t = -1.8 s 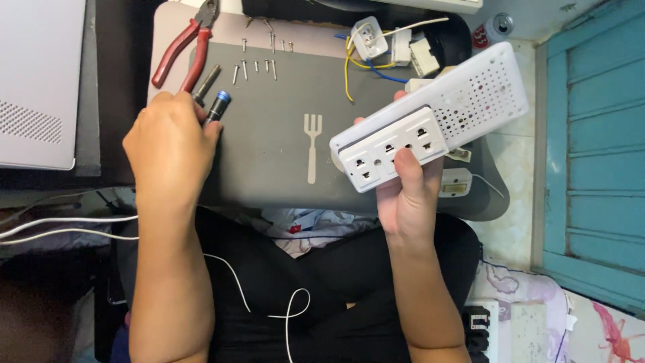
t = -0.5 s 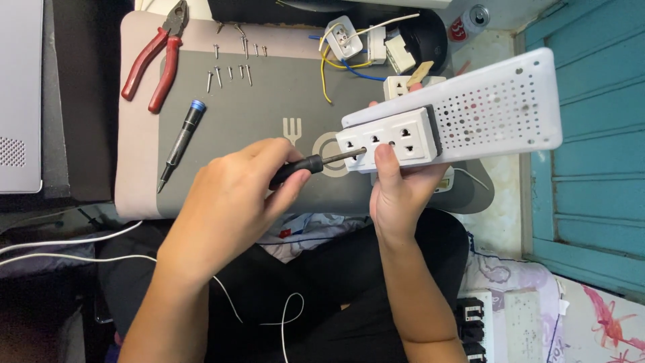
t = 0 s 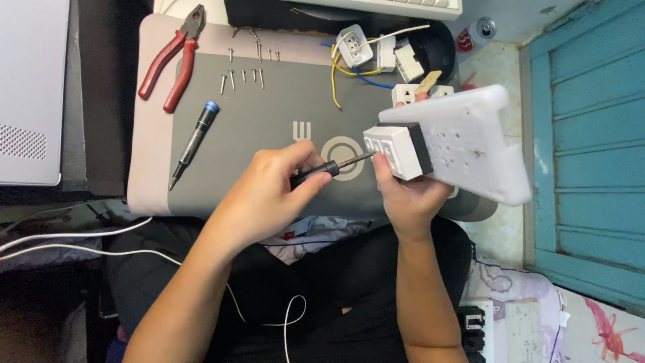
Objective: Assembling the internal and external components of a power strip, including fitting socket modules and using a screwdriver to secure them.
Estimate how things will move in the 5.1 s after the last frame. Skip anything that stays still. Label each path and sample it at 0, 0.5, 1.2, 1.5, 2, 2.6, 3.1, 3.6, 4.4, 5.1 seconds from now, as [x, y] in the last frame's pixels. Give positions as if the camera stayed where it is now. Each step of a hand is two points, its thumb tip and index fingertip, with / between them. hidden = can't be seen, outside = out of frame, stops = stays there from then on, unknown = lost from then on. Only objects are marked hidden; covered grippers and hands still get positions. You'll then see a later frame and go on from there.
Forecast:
white perforated power strip base: [450, 139] [453, 149] [451, 136] [449, 130] [451, 133] [443, 153] [451, 140] [427, 136] [418, 134] [433, 133]
white three-outlet socket cover: [391, 149] [395, 151] [395, 148] [393, 146] [394, 148] [390, 156] [391, 153] [386, 150] [377, 151] [382, 150]
left hand: [324, 180]/[318, 177] [333, 175]/[332, 179] [341, 177]/[338, 168] [338, 176]/[337, 166] [348, 176]/[345, 163] [340, 183]/[348, 178] [341, 181]/[348, 170] [338, 172]/[342, 176] [332, 173]/[337, 174] [329, 175]/[336, 179]
right hand: [377, 159]/[444, 116] [368, 156]/[451, 136] [374, 148]/[427, 107] [375, 158]/[431, 130] [375, 153]/[426, 112] [372, 159]/[430, 122] [375, 159]/[430, 123] [364, 160]/[412, 135] [360, 156]/[410, 133] [365, 157]/[427, 136]

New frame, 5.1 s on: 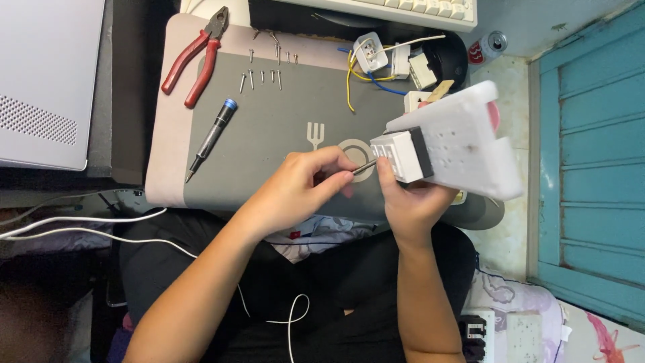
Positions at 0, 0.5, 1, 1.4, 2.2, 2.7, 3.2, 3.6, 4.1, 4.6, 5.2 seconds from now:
white perforated power strip base: [450, 141] [472, 125] [426, 119] [444, 132] [372, 142] stops
white three-outlet socket cover: [396, 156] [408, 151] [369, 152] [374, 160] [339, 125] [382, 162] [417, 146] [422, 148] [414, 154] [409, 159] [401, 159]
black-handled screwdriver: [341, 175] [330, 162] [333, 157] [337, 166] [331, 166] [326, 166] [348, 171] [372, 171] [372, 176] [360, 182] [345, 184]
left hand: [345, 176]/[352, 181] [347, 187]/[338, 160] [365, 180]/[351, 137] [373, 187]/[358, 146] [308, 137]/[326, 140] [365, 196]/[363, 160] [348, 183]/[370, 150] [347, 183]/[364, 163] [346, 183]/[368, 177] [351, 193]/[363, 170] [349, 201]/[345, 177]
right hand: [379, 162]/[441, 145] [391, 150]/[462, 137] [400, 162]/[422, 122] [402, 173]/[428, 139] [368, 150]/[391, 121] [351, 181]/[388, 129] [416, 152]/[414, 111] [434, 159]/[391, 121] [420, 163]/[396, 134] [408, 166]/[389, 125] [399, 169]/[396, 124]

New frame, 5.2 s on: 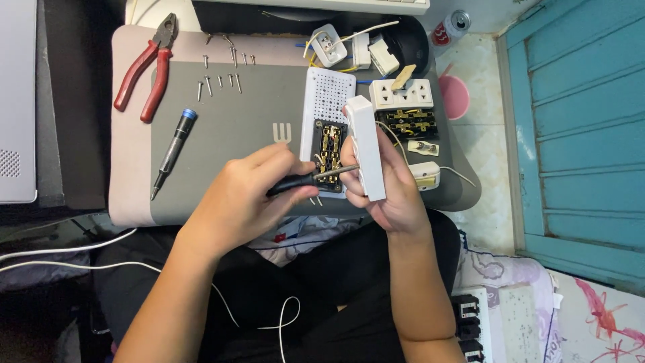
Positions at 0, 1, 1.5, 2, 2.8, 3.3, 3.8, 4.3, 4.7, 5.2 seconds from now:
white three-outlet socket cover: [365, 147] [358, 150] [358, 151] [355, 151] [360, 149] [367, 142] [369, 118] [425, 117] [418, 112] [333, 130]
black-handled screwdriver: [307, 178] [299, 182] [303, 179] [298, 180] [301, 179] [289, 171] [275, 129] [222, 114] [217, 122] [282, 154]
left hand: [314, 195]/[306, 171] [309, 197]/[297, 181] [305, 182]/[301, 185] [310, 193]/[300, 175] [303, 183]/[302, 168] [295, 174]/[301, 170] [292, 133]/[289, 125] [232, 118]/[238, 115] [223, 131]/[213, 123] [315, 172]/[310, 153]
right hand: [364, 157]/[356, 112] [361, 155]/[354, 112] [366, 153]/[351, 114] [364, 155]/[352, 114] [365, 152]/[348, 115] [380, 136]/[365, 154] [380, 115]/[354, 115] [430, 126]/[414, 100] [406, 128]/[438, 75] [325, 160]/[335, 121]

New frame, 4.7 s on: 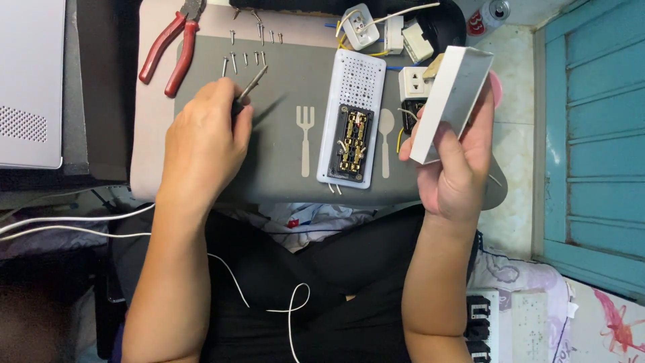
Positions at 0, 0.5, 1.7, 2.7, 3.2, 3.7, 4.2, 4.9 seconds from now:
white perforated power strip base: [352, 118] [352, 118] [337, 115] [413, 85] [404, 84] [396, 90] [391, 93] [420, 93]
white three-outlet socket cover: [451, 105] [360, 119] [209, 82] [249, 83] [275, 87] [275, 83] [282, 88] [290, 91]
black-handled screwdriver: [239, 103] [305, 141] [234, 155] [247, 154] [245, 104] [243, 104] [250, 108] [255, 112]
left hand: [245, 112]/[235, 104] [338, 161]/[334, 141] [196, 82]/[241, 66] [251, 96]/[267, 74] [275, 119]/[269, 74] [279, 123]/[269, 78] [282, 126]/[277, 80] [284, 124]/[286, 85]
right hand: [438, 121]/[478, 66] [347, 150]/[361, 110] [334, 166]/[382, 95] [408, 123]/[404, 93] [403, 124]/[397, 93] [369, 147]/[384, 100] [374, 144]/[386, 97] [369, 145]/[414, 102]

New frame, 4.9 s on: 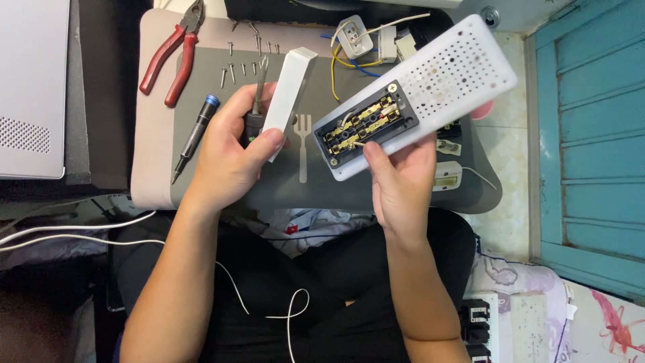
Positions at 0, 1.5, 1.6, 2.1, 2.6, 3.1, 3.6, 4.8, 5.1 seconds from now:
white perforated power strip base: [413, 99] [396, 105] [395, 106] [393, 108] [397, 100] [482, 84] [414, 94] [408, 89] [405, 90]
white three-outlet socket cover: [287, 99] [340, 133] [339, 134] [349, 141] [365, 136] [458, 118] [381, 131] [368, 137] [363, 126]
black-handled screwdriver: [254, 119] [299, 135] [300, 134] [322, 138] [318, 147] [202, 98] [237, 86] [272, 59] [270, 98]
small metal screw: [277, 47] [277, 47] [277, 47] [277, 47] [277, 47] [277, 47] [277, 47] [294, 84] [298, 92]
left hand: [282, 130]/[283, 93] [330, 166]/[315, 112] [332, 165]/[316, 113] [335, 170]/[333, 117] [352, 181]/[330, 122] [213, 99]/[218, 84] [237, 90]/[235, 81] [277, 68]/[267, 65] [291, 105]/[286, 103]
right hand: [365, 149]/[408, 107] [371, 158]/[404, 109] [372, 159]/[402, 110] [351, 161]/[396, 115] [377, 150]/[402, 106] [479, 134]/[487, 101] [402, 139]/[421, 100] [384, 149]/[411, 99] [371, 133]/[411, 97]

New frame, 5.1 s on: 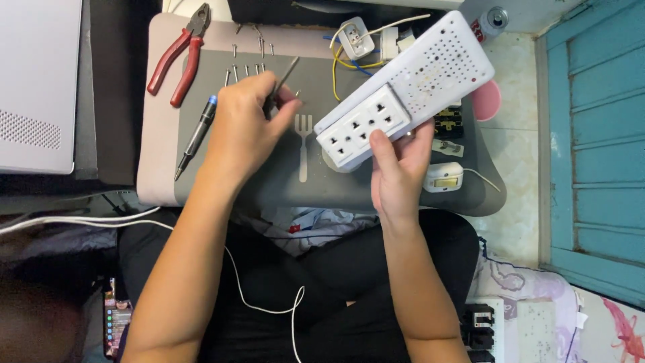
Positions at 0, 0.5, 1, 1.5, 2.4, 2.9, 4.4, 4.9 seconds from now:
white perforated power strip base: [405, 91] [433, 90] [418, 97] [416, 99] [458, 96] [456, 95] [454, 92] [449, 91]
white three-outlet socket cover: [364, 127] [393, 120] [379, 124] [374, 126] [403, 119] [400, 118] stops
black-handled screwdriver: [272, 99] [313, 97] [295, 116] [328, 136] [341, 142] [348, 139] [344, 132] [338, 133]
small metal screw: [297, 93] hidden hidden hidden [387, 128] hidden hidden hidden
left hand: [292, 106]/[287, 104] [307, 113]/[304, 106] [323, 116]/[319, 119] [361, 138]/[355, 137] [340, 149]/[359, 121] [337, 147]/[354, 119] [330, 143]/[348, 100] [327, 128]/[330, 96]
right hand: [371, 134]/[412, 98] [407, 125]/[446, 96] [391, 130]/[425, 102] [379, 136]/[418, 104] [404, 135]/[457, 109] [394, 140]/[452, 115] [397, 139]/[454, 111] [393, 138]/[447, 114]

